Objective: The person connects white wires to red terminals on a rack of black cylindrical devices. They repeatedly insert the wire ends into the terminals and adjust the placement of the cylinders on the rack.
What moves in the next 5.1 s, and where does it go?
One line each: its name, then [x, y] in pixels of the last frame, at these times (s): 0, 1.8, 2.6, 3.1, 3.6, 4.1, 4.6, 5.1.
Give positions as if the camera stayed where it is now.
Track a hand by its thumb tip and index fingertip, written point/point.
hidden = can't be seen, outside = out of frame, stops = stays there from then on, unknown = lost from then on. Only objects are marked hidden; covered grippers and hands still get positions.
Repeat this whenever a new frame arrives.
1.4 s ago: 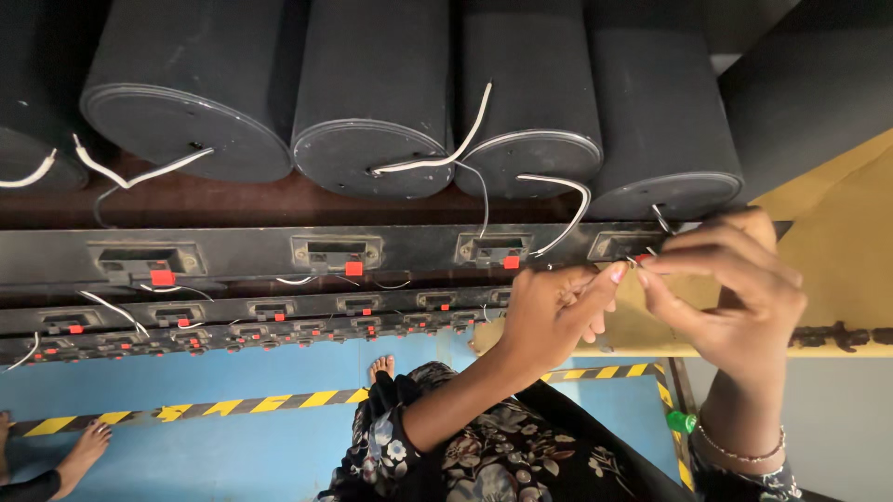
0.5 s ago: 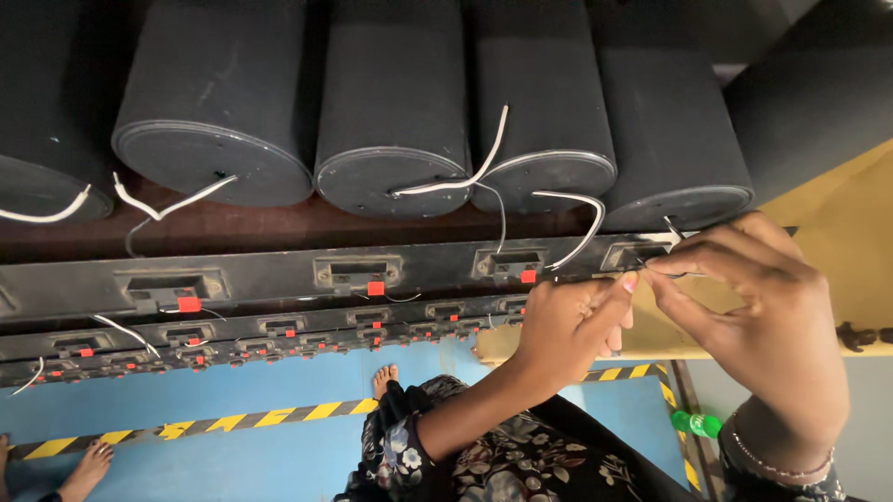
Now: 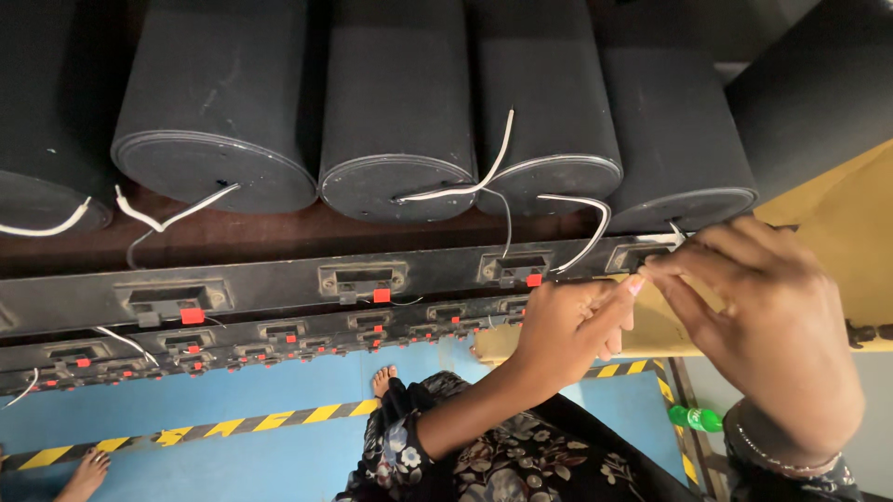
black cylindrical light housing: [674, 132] [781, 119] [719, 115] stops
left hand: [636, 287]/[626, 328] [814, 210]/[802, 107] [522, 313]/[535, 309] [542, 284]/[558, 323] [520, 288]/[539, 326] [515, 285]/[531, 329] [518, 285]/[529, 328] [489, 310]/[507, 341]
right hand: [663, 279]/[662, 265] [656, 261]/[644, 250] [575, 304]/[588, 291] [567, 292]/[584, 285] [608, 295]/[604, 276] [557, 289]/[566, 272] [532, 284]/[539, 276] [570, 285]/[582, 247]

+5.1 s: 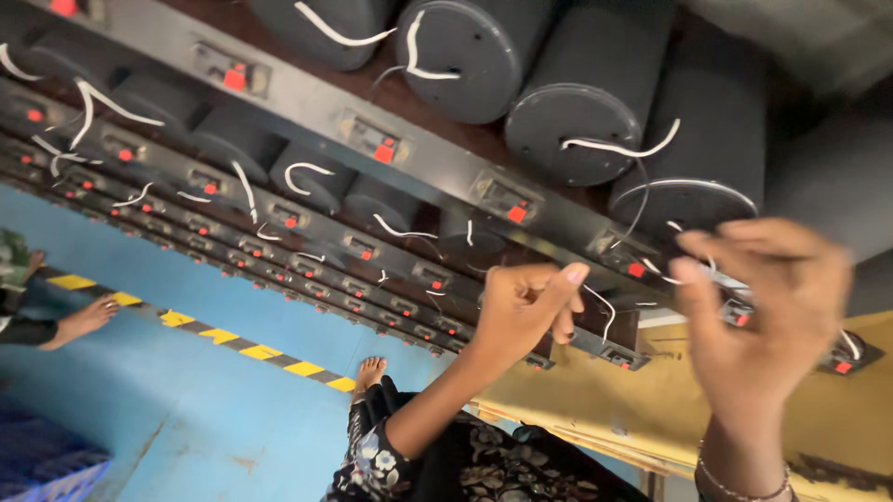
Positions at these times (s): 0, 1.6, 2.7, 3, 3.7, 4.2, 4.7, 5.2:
black cylindrical light housing: [698, 153] [735, 129] [750, 152] stops
black cylindrical light housing: [589, 91] [581, 38] [583, 71] stops
left hand: [577, 274]/[574, 314] [588, 111]/[598, 89] [505, 224]/[506, 268] [518, 233]/[508, 278] [517, 235]/[504, 278] [493, 216]/[493, 272] stops
right hand: [673, 266]/[697, 239] [732, 70]/[889, 31] [532, 238]/[547, 239] [536, 231]/[547, 235] [533, 225]/[542, 234] [620, 220]/[645, 194] [516, 222]/[525, 210] [512, 218]/[522, 222]

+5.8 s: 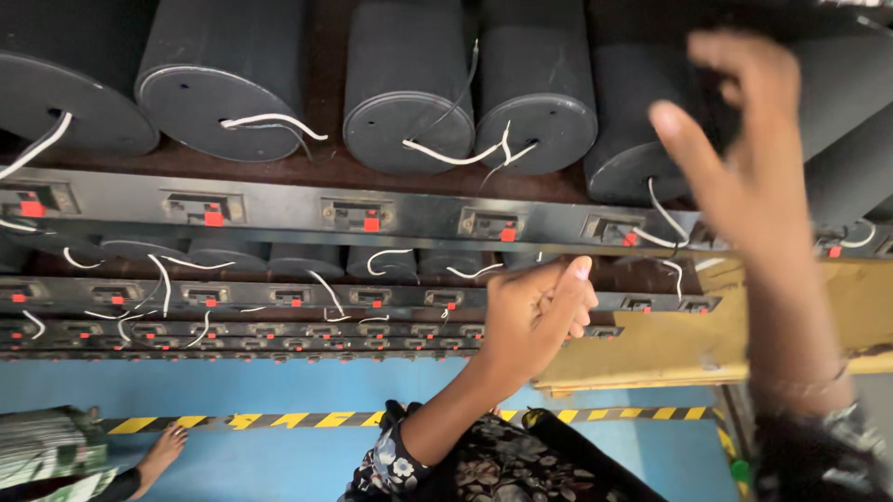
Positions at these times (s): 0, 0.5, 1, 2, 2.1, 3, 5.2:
black cylindrical light housing: [642, 119] [658, 129] [669, 119] [696, 95] stops
black cylindrical light housing: [534, 84] [534, 84] [534, 84] [544, 114] [544, 119] [548, 104] [548, 104]
left hand: [580, 267]/[587, 301] [483, 264]/[503, 301] [435, 259]/[460, 293] [478, 249]/[497, 287] [483, 244]/[502, 284] [490, 238]/[503, 284] [517, 235]/[531, 270]
right hand: [659, 135]/[696, 75] [625, 81]/[657, 85] unknown

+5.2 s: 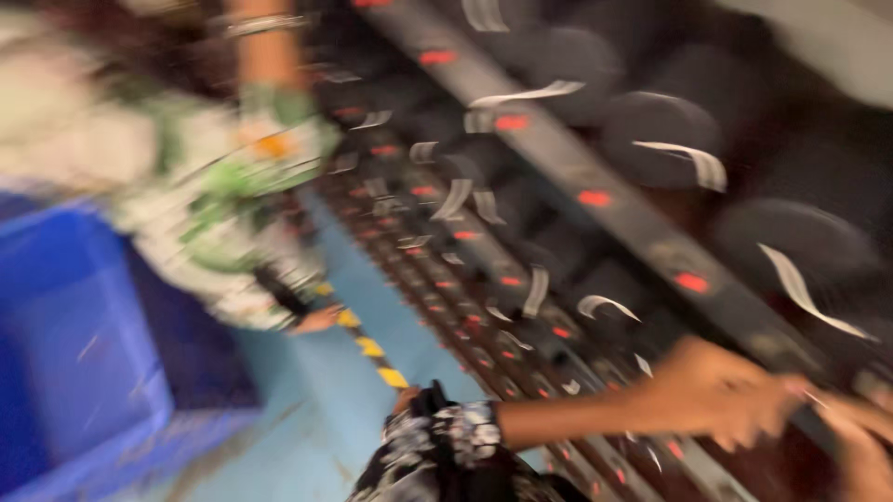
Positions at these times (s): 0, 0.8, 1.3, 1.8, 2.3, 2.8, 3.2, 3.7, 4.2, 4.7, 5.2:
left hand: [796, 401]/[768, 439] [776, 412]/[740, 441] [779, 411]/[743, 439] [848, 334]/[832, 344] outside outside [767, 275]/[870, 217] [854, 298]/[846, 280] [761, 259]/[767, 254] [666, 283]/[656, 323] [664, 289]/[646, 329]
right hand: [814, 372]/[819, 364] [829, 419]/[848, 408] [826, 412]/[841, 395] outside outside outside outside [845, 332]/[856, 302] [782, 305]/[781, 309] [692, 301]/[711, 305] [683, 290]/[700, 290]

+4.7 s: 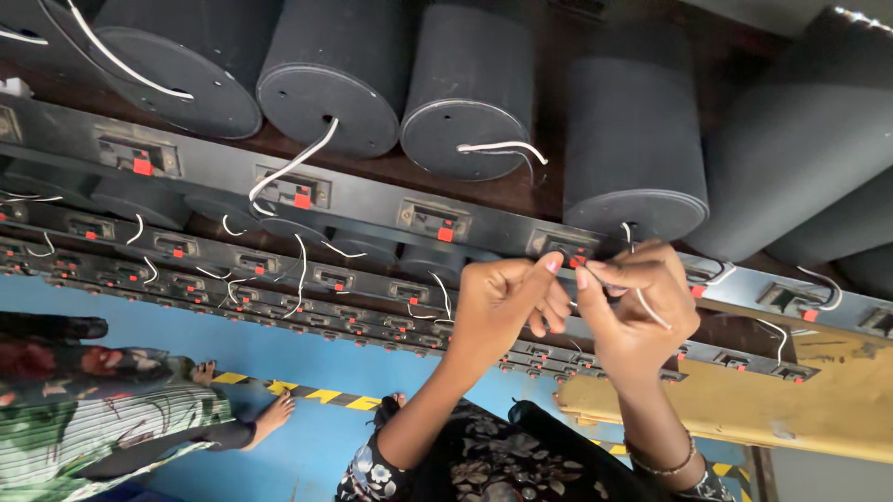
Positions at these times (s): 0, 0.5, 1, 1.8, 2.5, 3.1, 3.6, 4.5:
black cylindrical light housing: [635, 142] [635, 142] [635, 142] [635, 142] [635, 142] [638, 110] [691, 108] [666, 105]
black cylindrical light housing: [472, 91] [472, 91] [472, 91] [472, 91] [472, 91] [472, 91] [472, 91] [476, 58]
left hand: [550, 262]/[562, 299] [550, 266]/[556, 307] [574, 271]/[571, 311] [572, 273]/[568, 313] [555, 275]/[551, 315] [666, 127]/[589, 50] [611, 213]/[614, 78] [517, 180]/[517, 167]
right hand: [580, 270]/[598, 268] [567, 264]/[583, 262] [688, 273]/[718, 248] [595, 274]/[599, 249] [595, 255]/[605, 234] [679, 127]/[698, 100] [625, 213]/[771, 101] [494, 201]/[490, 165]

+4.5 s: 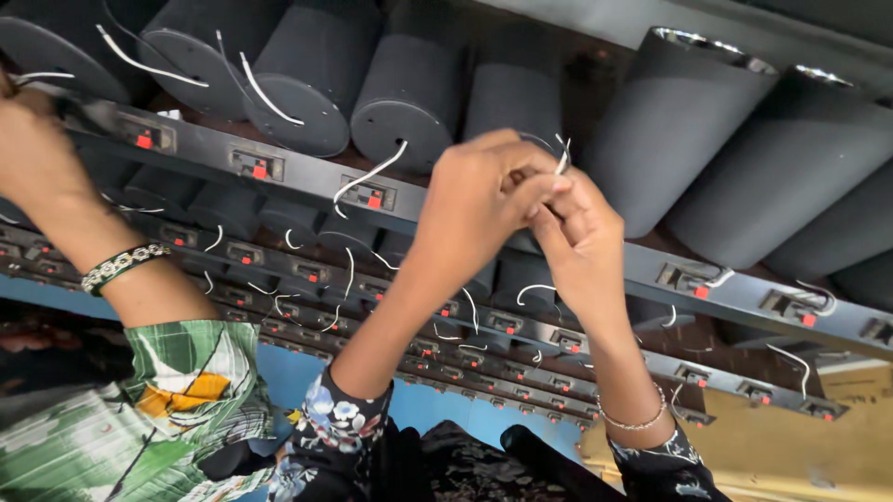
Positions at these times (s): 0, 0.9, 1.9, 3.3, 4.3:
black cylindrical light housing: [516, 100] [533, 137] stops
left hand: [550, 180]/[550, 171] [464, 240]/[478, 269] [490, 244]/[495, 286] [476, 239]/[485, 283] [470, 234]/[476, 275]
right hand: [531, 201]/[528, 174] [519, 255]/[524, 244] [497, 240]/[503, 229] [491, 236]/[499, 236] [479, 242]/[484, 231]

